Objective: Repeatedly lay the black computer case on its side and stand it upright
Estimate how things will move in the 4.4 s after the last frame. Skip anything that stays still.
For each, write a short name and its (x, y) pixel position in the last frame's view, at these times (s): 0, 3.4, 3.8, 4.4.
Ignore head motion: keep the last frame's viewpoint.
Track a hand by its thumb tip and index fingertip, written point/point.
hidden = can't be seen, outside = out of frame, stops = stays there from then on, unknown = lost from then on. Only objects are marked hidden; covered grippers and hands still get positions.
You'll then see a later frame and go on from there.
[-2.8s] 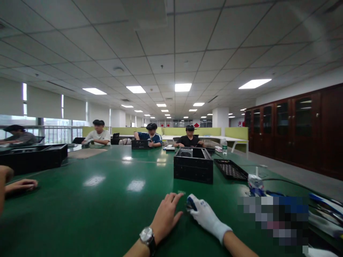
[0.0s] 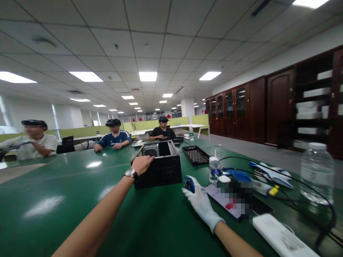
open black computer case: (158, 164) hidden outside (144, 164)

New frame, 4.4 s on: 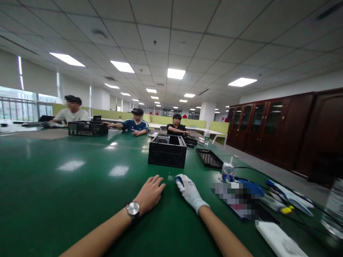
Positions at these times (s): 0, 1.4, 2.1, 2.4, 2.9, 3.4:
small grey-beige block: hidden hidden hidden (177, 186) (188, 183) hidden
left hand: (160, 191)/(167, 185) (148, 206)/(160, 197) (153, 201)/(156, 192) (142, 172)/(151, 167) (170, 143)/(167, 142) (169, 149)/(163, 152)
right hand: (178, 181)/(176, 177) (153, 203)/(149, 208) (160, 198)/(156, 199) (179, 181)/(175, 179) (192, 176)/(184, 176) (211, 174)/(209, 168)

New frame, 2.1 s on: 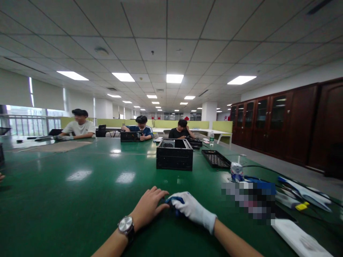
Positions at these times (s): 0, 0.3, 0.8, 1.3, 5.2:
open black computer case: (175, 154) (175, 154) (178, 154) (176, 159) (166, 198)
small grey-beige block: hidden (189, 189) (198, 186) hidden hidden
left hand: (167, 205)/(168, 196) (154, 178)/(161, 172) (177, 148)/(174, 147) (176, 154)/(171, 156) (158, 196)/(177, 189)
right hand: (174, 202)/(169, 203) (190, 184)/(185, 182) (202, 179)/(194, 179) (220, 175)/(217, 170) (171, 231)/(169, 221)

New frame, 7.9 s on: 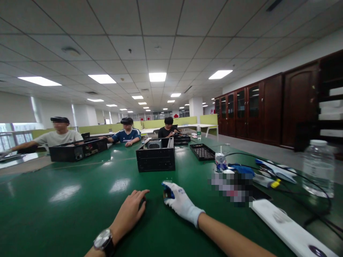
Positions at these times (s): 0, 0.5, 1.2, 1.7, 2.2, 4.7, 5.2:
open black computer case: (156, 155) (159, 153) (154, 173) (141, 215) (144, 214) (126, 229) (145, 223)
small grey-beige block: (166, 193) (180, 189) hidden hidden hidden hidden hidden
left hand: (144, 202)/(149, 191) (158, 148)/(157, 144) (157, 170)/(155, 169) (125, 235)/(154, 206) (110, 229)/(142, 203) outside/(135, 225) outside
right hand: (168, 201)/(163, 183) (180, 194)/(177, 182) (199, 175)/(199, 170) (188, 180)/(189, 170) (187, 165)/(190, 155) unknown

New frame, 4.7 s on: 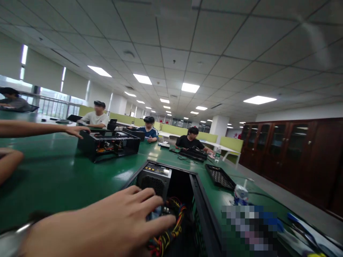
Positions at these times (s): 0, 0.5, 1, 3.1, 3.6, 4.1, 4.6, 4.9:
open black computer case: (163, 218) (168, 221) (178, 164) stops
left hand: (143, 244)/(171, 219) outside (183, 197)/(187, 195) unknown

